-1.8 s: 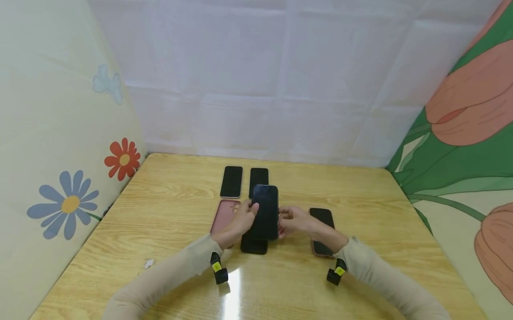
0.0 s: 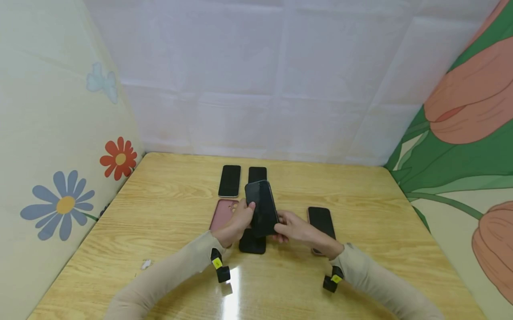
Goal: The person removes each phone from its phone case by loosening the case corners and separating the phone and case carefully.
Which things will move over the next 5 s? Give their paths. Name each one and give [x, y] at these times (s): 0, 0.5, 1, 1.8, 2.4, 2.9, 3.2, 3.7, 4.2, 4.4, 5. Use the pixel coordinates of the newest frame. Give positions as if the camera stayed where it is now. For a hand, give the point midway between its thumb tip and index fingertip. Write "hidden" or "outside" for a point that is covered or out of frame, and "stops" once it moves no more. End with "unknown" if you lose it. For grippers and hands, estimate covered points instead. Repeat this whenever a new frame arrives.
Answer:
black smartphone: [262, 208] [259, 209] [261, 210] [263, 212] [264, 212] [264, 212] [265, 213] [267, 214] [267, 214] stops
black phone case: [263, 209] [261, 209] [261, 211] [263, 213] [264, 213] [264, 213] [265, 214] [267, 214] [267, 216] stops
left hand: [255, 203] [254, 205] [254, 206] [257, 209] [259, 208] [259, 206] [259, 208] [261, 209] stops
right hand: [273, 226] [271, 228] [274, 229] [279, 212] [281, 211] [280, 213] [278, 215] [277, 218] [277, 215] [280, 218] [284, 218]

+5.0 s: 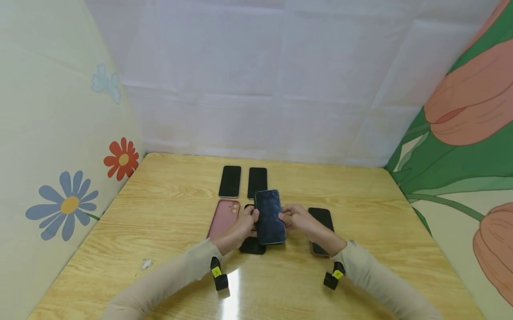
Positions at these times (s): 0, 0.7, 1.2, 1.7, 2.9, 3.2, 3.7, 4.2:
black smartphone: [270, 217] [279, 215] [286, 204] [288, 191] [284, 183] stops
black phone case: [269, 219] [266, 224] [274, 227] [282, 230] stops
left hand: [262, 212] [262, 212] [267, 214] [279, 223] stops
right hand: [283, 218] [290, 209] [297, 199] [298, 190] [295, 182] stops

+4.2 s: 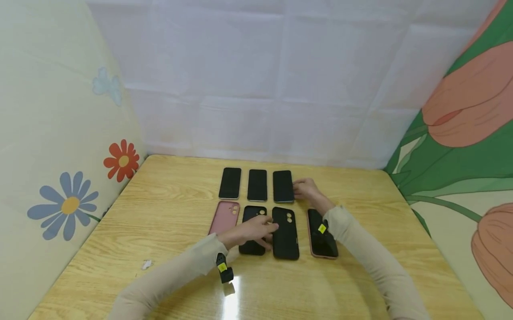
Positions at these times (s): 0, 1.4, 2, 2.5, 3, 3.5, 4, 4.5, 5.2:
left hand: [279, 225] [279, 231] [283, 235] [289, 233] [303, 233] [311, 236] [315, 243] [316, 244] [311, 238]
right hand: [296, 185] [299, 193] [307, 198] [318, 205] [326, 214] [327, 222] [327, 222] [328, 216] [328, 203]

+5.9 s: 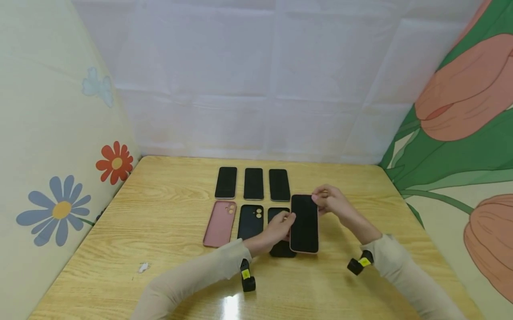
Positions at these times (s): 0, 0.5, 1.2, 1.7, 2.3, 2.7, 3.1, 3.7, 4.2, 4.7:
black smartphone: [304, 223] [292, 220] [289, 224] [286, 224] [282, 220] [280, 213] [280, 206] [278, 204] stops
pink phone case: [304, 224] [292, 221] [289, 224] [286, 224] [282, 221] [280, 214] [280, 207] [278, 205] stops
left hand: [299, 219] [290, 213] [287, 214] [283, 216] [278, 214] [276, 206] [274, 203] [273, 200] stops
right hand: [316, 196] [306, 197] [301, 202] [299, 203] [296, 199] [292, 209] [289, 216] [288, 217] [287, 215] [287, 211]

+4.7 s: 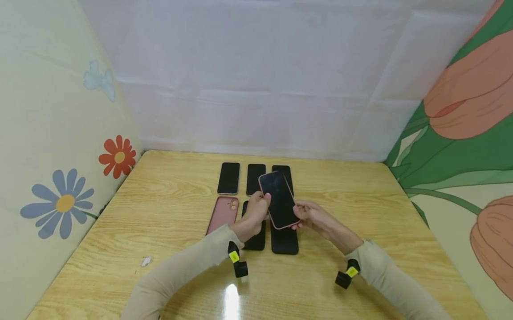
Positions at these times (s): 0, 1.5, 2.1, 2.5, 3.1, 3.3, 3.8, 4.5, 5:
black smartphone: [280, 200] [280, 201] [279, 203] [281, 203] [282, 201] [282, 202] [286, 204] [289, 206] [297, 198]
pink phone case: [280, 200] [279, 202] [278, 203] [279, 204] [279, 203] [280, 203] [282, 206] [280, 215] [285, 216]
left hand: [273, 196] [273, 198] [274, 199] [276, 200] [276, 200] [276, 200] [279, 201] [280, 203] [281, 206]
right hand: [290, 208] [297, 205] [298, 204] [297, 204] [295, 200] [295, 201] [297, 201] [301, 202] [309, 195]

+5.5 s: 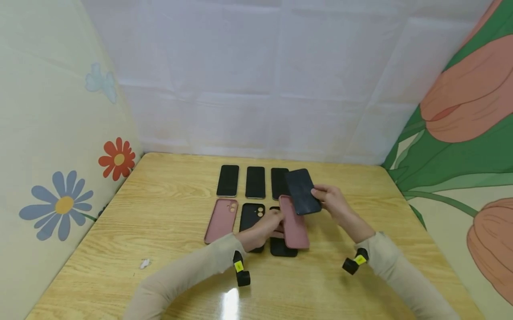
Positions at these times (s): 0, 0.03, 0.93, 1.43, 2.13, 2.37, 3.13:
black smartphone: [303, 191] [304, 191] [310, 180] [310, 181] stops
pink phone case: [294, 223] [295, 223] [311, 234] [316, 234] stops
left hand: [290, 219] [291, 219] [308, 230] [311, 231] [313, 229] [311, 229] [308, 229]
right hand: [316, 188] [317, 188] [322, 180] stops

